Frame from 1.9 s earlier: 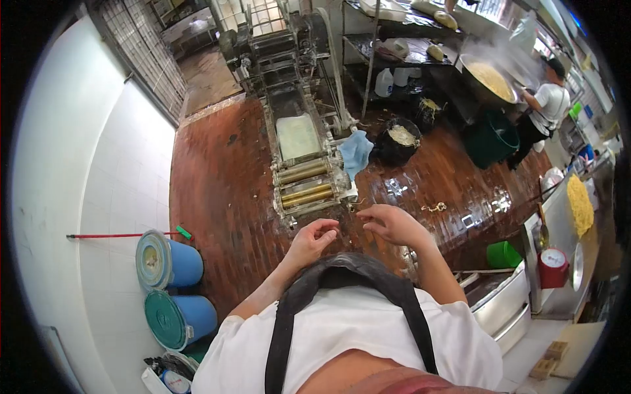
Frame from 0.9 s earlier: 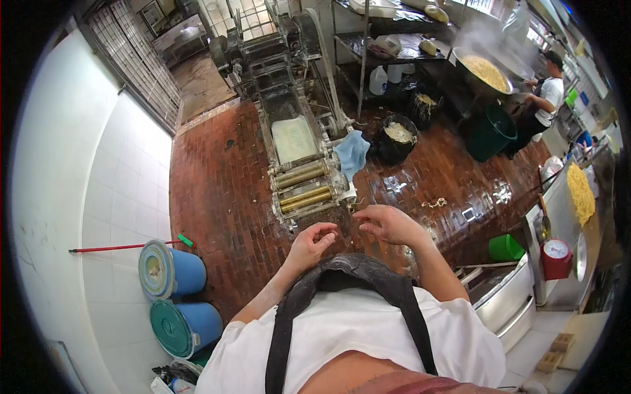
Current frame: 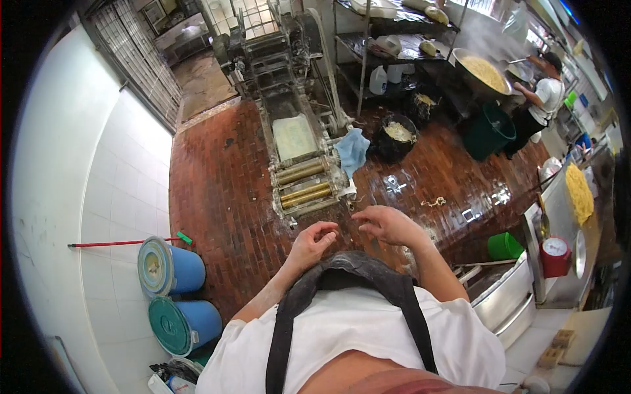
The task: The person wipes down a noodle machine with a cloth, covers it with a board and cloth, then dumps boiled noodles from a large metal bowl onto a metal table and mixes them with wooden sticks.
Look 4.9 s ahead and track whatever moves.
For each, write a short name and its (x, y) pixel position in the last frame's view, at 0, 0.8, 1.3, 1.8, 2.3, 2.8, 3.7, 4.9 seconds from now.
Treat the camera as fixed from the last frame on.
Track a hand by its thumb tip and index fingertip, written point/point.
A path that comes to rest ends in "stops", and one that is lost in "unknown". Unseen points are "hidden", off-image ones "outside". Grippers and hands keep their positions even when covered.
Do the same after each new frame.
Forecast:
left hand: (333, 235)/(335, 227) (332, 242)/(334, 233) (331, 247)/(333, 239) (332, 249)/(313, 219) (335, 249)/(314, 215) unknown
right hand: (363, 229)/(357, 217) (359, 239)/(353, 225) (356, 245)/(349, 232) (352, 258)/(344, 213) (354, 246)/(349, 210) (357, 242)/(349, 216) stops

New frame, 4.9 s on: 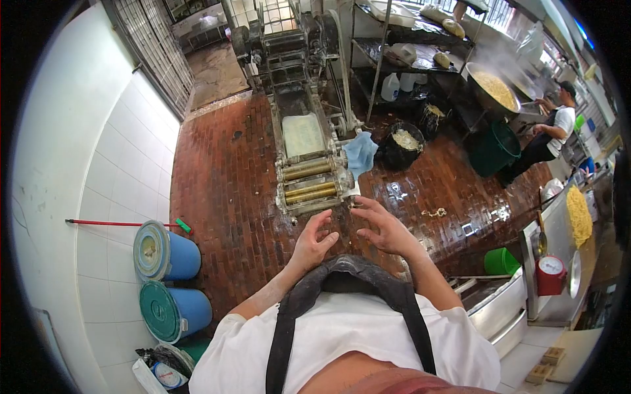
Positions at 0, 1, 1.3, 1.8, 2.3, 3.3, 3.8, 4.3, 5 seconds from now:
pair of wooden sticks: (540, 222) (540, 222) (540, 222) (540, 222) (540, 222) (540, 222) (540, 222) (557, 229) (583, 157)
left hand: (335, 235)/(329, 212) (358, 229)/(354, 208) (395, 224)/(390, 203) (414, 220)/(407, 201) (426, 220)/(420, 202) (504, 158)/(505, 151) (536, 158)/(536, 154) (543, 147)/(543, 145) (564, 141)/(564, 139)
right hand: (361, 234)/(355, 211) (386, 226)/(381, 205) (425, 221)/(423, 201) (442, 214)/(439, 196) (452, 218)/(451, 200) (521, 177)/(523, 170) (542, 208)/(545, 204) (549, 209)/(549, 207) (577, 151)/(579, 149)

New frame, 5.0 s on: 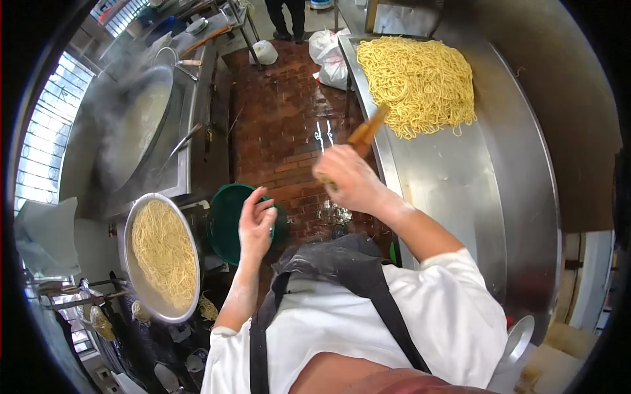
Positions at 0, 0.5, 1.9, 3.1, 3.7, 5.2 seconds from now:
pair of wooden sticks: (361, 140) (345, 61) hidden hidden hidden (190, 147)
left hand: (273, 211)/(262, 191) (228, 155)/(220, 147) (205, 172)/(199, 187) (186, 294)/(193, 304) (185, 295)/(190, 306) (183, 298)/(185, 309)
right hand: (330, 178)/(325, 176) (317, 68)/(314, 66) (219, 109)/(218, 116) (127, 230)/(128, 227) stops

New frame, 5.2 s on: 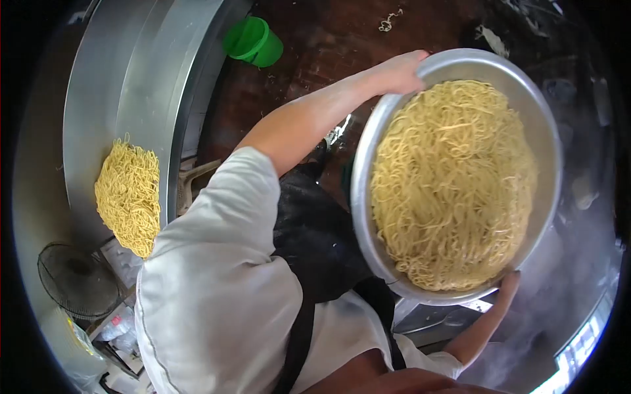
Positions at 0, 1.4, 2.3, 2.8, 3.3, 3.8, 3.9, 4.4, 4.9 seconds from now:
large metal bowl: (456, 177) (475, 200) (479, 254) (553, 272) (538, 294) (524, 294) (516, 278) (532, 296) hidden
batch of boiled noodles: (453, 184) (416, 126) (373, 94) stops
pair of wooden sticks: (200, 170) (200, 170) (200, 170) (200, 170) (200, 170) (200, 170) (200, 170) (200, 170) (334, 295)
left hand: (423, 87)/(430, 64) (366, 204)/(351, 195) (436, 191)/(440, 193) (463, 177)/(460, 169) (529, 244)/(530, 239) (521, 271)/(519, 261) (514, 268)/(518, 255) (348, 262)/(332, 264) (334, 293)/(325, 295)
right hand: (511, 266)/(511, 268) (511, 183)/(511, 178) (516, 142)/(526, 118) (583, 275)/(593, 264) (520, 314)/(521, 312) (499, 320)/(497, 320) (497, 319)/(495, 317) (528, 239)/(530, 230) (477, 216)/(471, 208)

